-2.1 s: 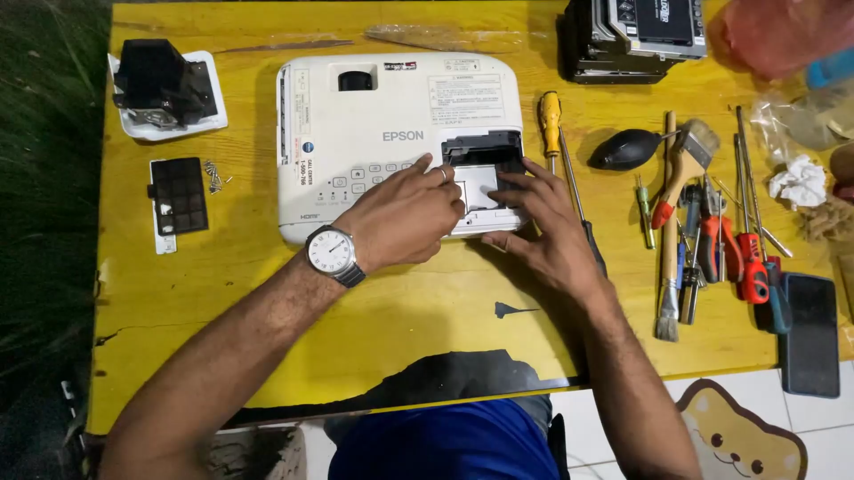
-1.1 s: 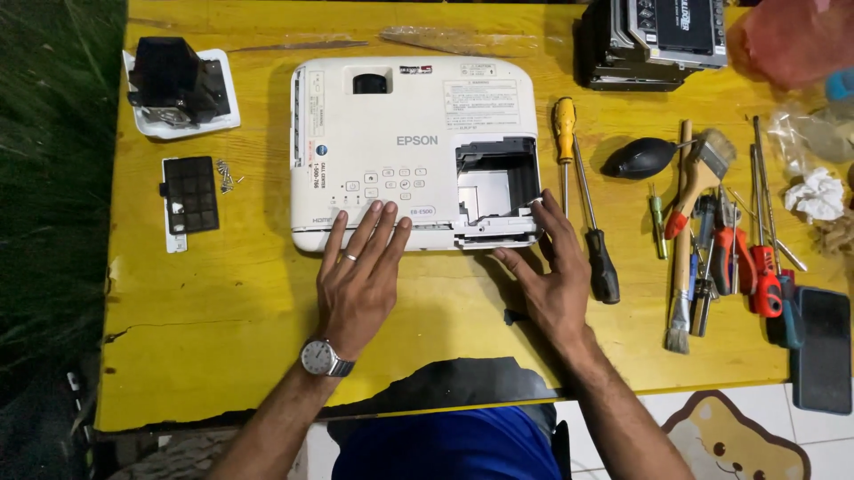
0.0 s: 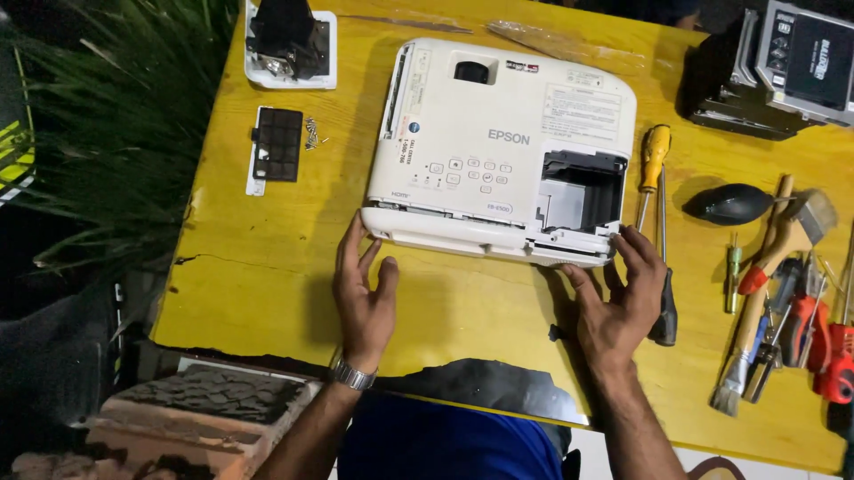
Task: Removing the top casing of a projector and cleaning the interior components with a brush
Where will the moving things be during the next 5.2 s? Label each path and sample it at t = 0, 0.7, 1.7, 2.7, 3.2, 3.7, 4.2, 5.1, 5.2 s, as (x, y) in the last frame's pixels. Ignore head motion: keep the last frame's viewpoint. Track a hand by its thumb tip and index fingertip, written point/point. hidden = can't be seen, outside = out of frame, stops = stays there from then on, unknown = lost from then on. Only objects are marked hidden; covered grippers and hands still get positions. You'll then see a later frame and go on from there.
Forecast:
white projector rear panel with speaker grille: (483, 243) (500, 266) (521, 102) (535, 136) (586, 149) (589, 165) (600, 169) (640, 169) (646, 169)
long wooden-handled brush: (753, 304) (753, 304) (753, 304) (753, 304) (770, 279) (754, 294) (794, 337) outside outside
left hand: (390, 260)/(358, 214) (387, 246)/(365, 228) (370, 55)/(381, 87) (426, 112)/(419, 105) (496, 128)/(487, 117) (501, 142)/(492, 132) (510, 143)/(500, 132) (551, 159)/(534, 146) (558, 159)/(538, 146)
right hand: (569, 262)/(622, 236) (605, 280)/(637, 262) (719, 111)/(677, 110) (747, 193)/(742, 197) (768, 284)/(786, 291) (737, 301)/(751, 297) (795, 306)/(761, 308) outside outside

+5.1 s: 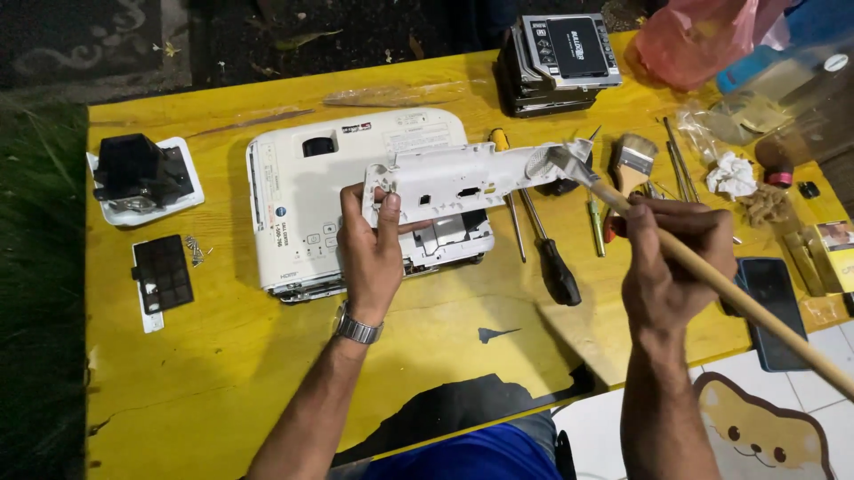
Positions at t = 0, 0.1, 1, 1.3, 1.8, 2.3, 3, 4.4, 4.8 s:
white projector rear panel with speaker grille: (474, 177) (478, 175) (515, 179) (521, 179) (529, 180) (543, 179) (521, 166) (456, 174) (468, 178)
long wooden-handled brush: (707, 273) (697, 278) (713, 297) (724, 292) (675, 293) (708, 308) (738, 300) (726, 311) (731, 297)
left hand: (391, 199)/(379, 192) (397, 197)/(383, 191) (433, 196)/(423, 190) (440, 197)/(433, 193) (444, 195)/(442, 192) (446, 188)/(449, 189) (424, 190)/(426, 184) (361, 202)/(359, 180) (369, 199)/(373, 173)
right hand: (642, 205)/(661, 223) (635, 219)/(657, 235) (638, 237)/(657, 248) (649, 227)/(671, 242) (572, 241)/(596, 251) (630, 264)/(654, 273) (675, 219)/(687, 236) (645, 227)/(654, 241) (643, 236)/(654, 243)

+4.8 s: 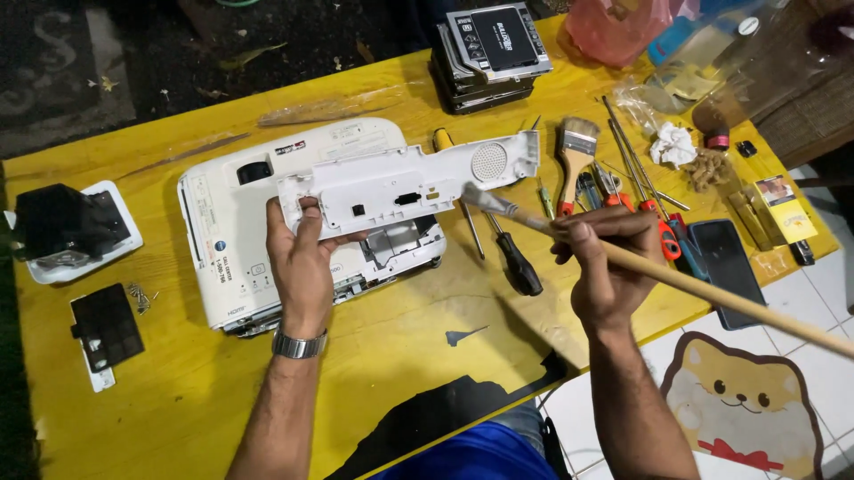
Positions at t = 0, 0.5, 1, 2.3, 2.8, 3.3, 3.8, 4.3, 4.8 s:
white projector rear panel with speaker grille: (407, 184) (435, 188) (439, 194) (438, 199) (454, 170) (500, 195) (500, 202) (498, 214) (505, 222)
long wooden-handled brush: (660, 273) (668, 260) (661, 261) (625, 232) (720, 220) (714, 243) (698, 243) (702, 216) (705, 202)
left hand: (307, 219)/(308, 192) (335, 212)/(331, 185) (343, 214)/(343, 191) (346, 212)/(343, 187) (356, 221)/(350, 213) (391, 246)/(416, 237) (417, 240)/(428, 247) (425, 248)/(449, 248) (448, 256)/(460, 250)
right hand: (580, 221)/(591, 227) (606, 205)/(620, 222) (584, 208)/(603, 221) (524, 211)/(550, 204) (689, 177)/(722, 197) (670, 187)/(666, 187) (652, 202)/(657, 218) (626, 164)/(637, 196) (634, 171)/(656, 206)

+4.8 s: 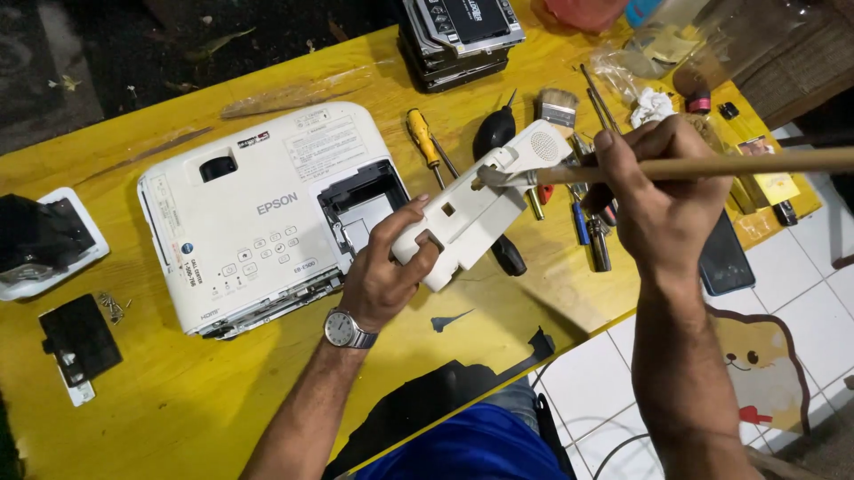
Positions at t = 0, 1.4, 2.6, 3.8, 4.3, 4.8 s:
white projector rear panel with speaker grille: (480, 203) (483, 198) (475, 205) (313, 81) (170, 108) (211, 124)
long wooden-handled brush: (681, 168) (667, 170) (697, 145) (600, 227) (453, 286) (452, 262)
left hand: (425, 241)/(435, 235) (435, 248)/(432, 245) (432, 255)/(433, 256) (219, 175)/(198, 149) (82, 151)/(82, 147) (114, 163)/(115, 153)
right hand: (607, 140)/(631, 176) (584, 149)/(608, 186) (603, 112)/(619, 155) (596, 207)/(596, 186) (461, 269)/(461, 247) (456, 254)/(456, 235)

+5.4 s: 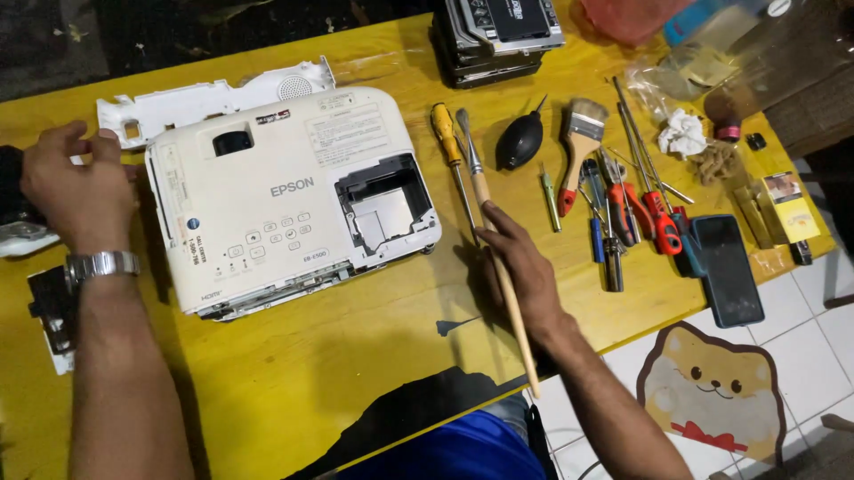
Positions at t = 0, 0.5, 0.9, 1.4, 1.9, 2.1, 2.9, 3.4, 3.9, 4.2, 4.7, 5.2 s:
long wooden-handled brush: (498, 253) (512, 207) (488, 211) (458, 210) (458, 210) (458, 210) (458, 210) (458, 210) (458, 210) (458, 210) (458, 210) hidden
white Epson projector top casing: (288, 196) (288, 196) (288, 196) (288, 196) (281, 191) (279, 191) (277, 190) (284, 193) (283, 193) (283, 193) (261, 184) (262, 175)
left hand: (103, 136)/(83, 124) (163, 222)/(142, 202) (137, 239)/(147, 210) (105, 250)/(140, 208) (139, 250)/(143, 207) (139, 249)/(141, 204) (127, 251)/(127, 200) (133, 247)/(126, 201) (129, 252)/(126, 203) (138, 250)/(130, 201) (97, 261)/(105, 198) (60, 250)/(101, 182)
right hand: (480, 256)/(481, 232) (514, 202)/(496, 188) (516, 220)/(469, 185) (470, 194)/(456, 161) (405, 188)/(413, 158) (395, 194)/(413, 154) (393, 200)/(413, 152) (407, 178)/(403, 138) (398, 163)/(396, 135) (401, 151)/(399, 132) (378, 121)/(385, 92) (395, 139)/(397, 85)

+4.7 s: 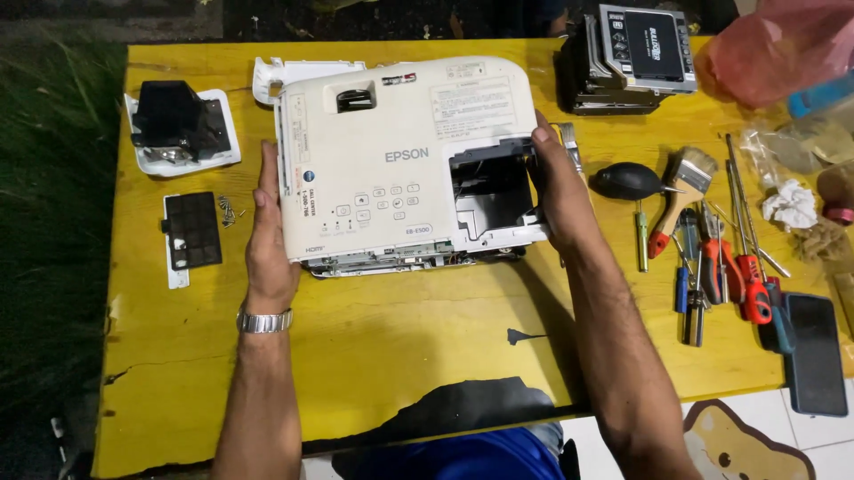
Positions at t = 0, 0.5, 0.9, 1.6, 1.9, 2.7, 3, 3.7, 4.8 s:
white Epson projector top casing: (406, 159) (413, 150) (420, 134) (426, 134) (432, 131) (434, 128) (432, 127) (430, 130) (425, 132)
left hand: (259, 195)/(266, 142) (244, 177)/(271, 127) (236, 144)/(280, 104) (304, 219)/(295, 213) (319, 220)/(303, 204) (318, 224)/(302, 212) (318, 226)/(303, 214) (314, 226)/(312, 199) (317, 228)/(309, 193)
right hand: (537, 124)/(530, 100) (548, 143)/(545, 96) (545, 135)/(547, 97) (544, 147)/(548, 110) stops

